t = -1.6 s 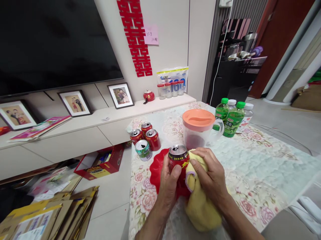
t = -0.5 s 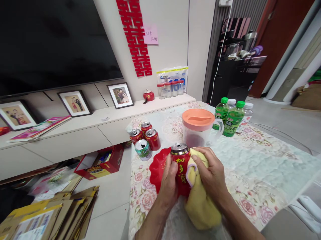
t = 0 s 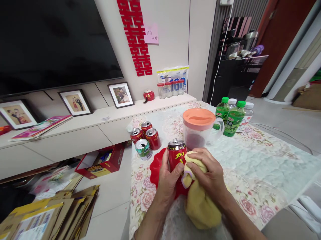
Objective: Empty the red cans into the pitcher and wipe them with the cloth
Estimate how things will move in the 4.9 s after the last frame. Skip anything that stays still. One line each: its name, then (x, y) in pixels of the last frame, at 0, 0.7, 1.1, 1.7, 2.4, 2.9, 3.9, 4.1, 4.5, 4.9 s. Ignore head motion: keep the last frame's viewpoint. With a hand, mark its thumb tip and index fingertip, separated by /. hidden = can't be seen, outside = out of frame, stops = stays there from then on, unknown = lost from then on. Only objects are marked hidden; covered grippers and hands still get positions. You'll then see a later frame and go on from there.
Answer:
red drink can with yellow lettering: (178, 161) (174, 160) (179, 165) (176, 161) (180, 168) (181, 166) (179, 166) (179, 166) (180, 168) (176, 164)
left hand: (181, 162)/(171, 146) (164, 153)/(171, 148) (171, 154)/(180, 152) (166, 154)/(174, 150) (170, 154)/(180, 155) (169, 156)/(174, 151) (171, 158)/(175, 154) unknown
right hand: (190, 161)/(188, 157) (186, 168)/(184, 165) (193, 158)/(191, 155) (186, 171)/(182, 170) (194, 159)/(193, 157) (192, 164)/(189, 161) (190, 166)/(188, 163) (190, 169)/(187, 165) (192, 161)/(191, 158) (188, 171)/(187, 167)

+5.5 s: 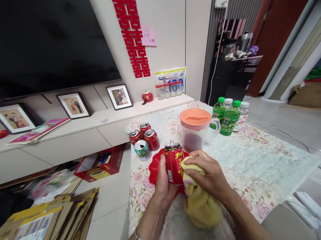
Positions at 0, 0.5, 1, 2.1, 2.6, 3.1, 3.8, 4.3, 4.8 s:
red drink can with yellow lettering: (175, 164) (174, 163) (177, 162) (183, 169) (179, 167) (181, 166) (183, 167) (181, 164) hidden
yellow cloth: (201, 197) (203, 193) (199, 194) (197, 191) (197, 193) (198, 192) (199, 191) (196, 195) (197, 197)
left hand: (164, 152)/(179, 153) (163, 153)/(179, 152) (172, 157)/(178, 153) (178, 161)/(177, 152) (178, 160)/(180, 151) (173, 158)/(181, 151) (178, 162)/(178, 151) (184, 164)/(176, 149) unknown
right hand: (187, 168)/(184, 165) (193, 161)/(192, 158) (188, 165)/(184, 162) (195, 156)/(191, 153) (191, 162)/(186, 159) (192, 160)/(188, 157) (195, 158)/(193, 155) (192, 166)/(185, 164) (188, 171)/(181, 170)

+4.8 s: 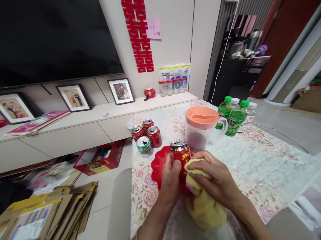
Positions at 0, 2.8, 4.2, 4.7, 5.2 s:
red drink can with yellow lettering: hidden (181, 164) hidden (188, 169) (184, 167)
right hand: (194, 171)/(188, 170) (191, 173)/(185, 175) (191, 177)/(186, 181) (200, 158)/(198, 156) (195, 167)/(190, 164)

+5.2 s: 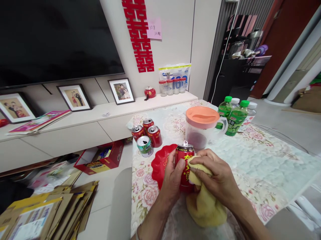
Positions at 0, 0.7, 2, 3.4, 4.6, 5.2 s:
right hand: (195, 166)/(190, 163) (196, 165)/(192, 164) (195, 170)/(190, 171) (200, 161)/(197, 159) (194, 170)/(189, 171) (197, 164)/(192, 161)

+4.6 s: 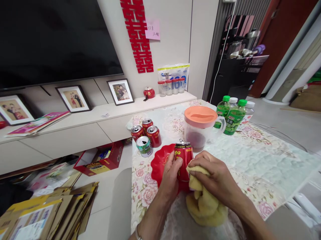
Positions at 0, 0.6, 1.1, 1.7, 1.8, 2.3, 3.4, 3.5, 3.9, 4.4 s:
red drink can with yellow lettering: hidden (186, 165) (181, 162) (187, 164) (186, 164) (187, 163) (196, 170) (196, 170) (191, 165) (186, 162)
yellow cloth: (205, 197) (205, 194) (205, 199) (205, 190) (205, 190) (207, 190) (215, 191) (215, 191) (213, 194) (207, 194)
right hand: (193, 169)/(188, 170) (196, 163)/(191, 160) (192, 175)/(186, 177) (200, 157)/(198, 154) (199, 158)/(197, 153) (202, 156)/(198, 152) (209, 160)/(203, 162) (209, 161)/(202, 161) (207, 161)/(203, 165) (199, 169)/(192, 169)

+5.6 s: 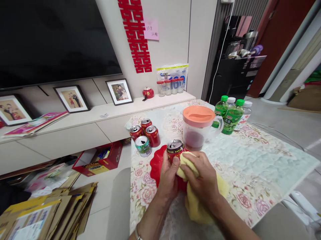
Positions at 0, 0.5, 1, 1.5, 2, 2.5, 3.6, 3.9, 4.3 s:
red drink can with yellow lettering: (176, 157) (182, 161) (175, 157) (183, 163) (181, 159) hidden (180, 158) (179, 158) (177, 160)
left hand: (178, 155)/(174, 147) (186, 164)/(177, 149) (180, 158)/(173, 149) (183, 161)/(179, 148) (180, 160)/(177, 146) unknown
right hand: (186, 162)/(183, 155) (197, 154)/(192, 149) (190, 158)/(184, 158) (198, 155)/(193, 151) (194, 155)/(189, 157) (194, 164)/(192, 156) (191, 165)/(191, 154) (196, 161)/(190, 154) (191, 164)/(185, 159)

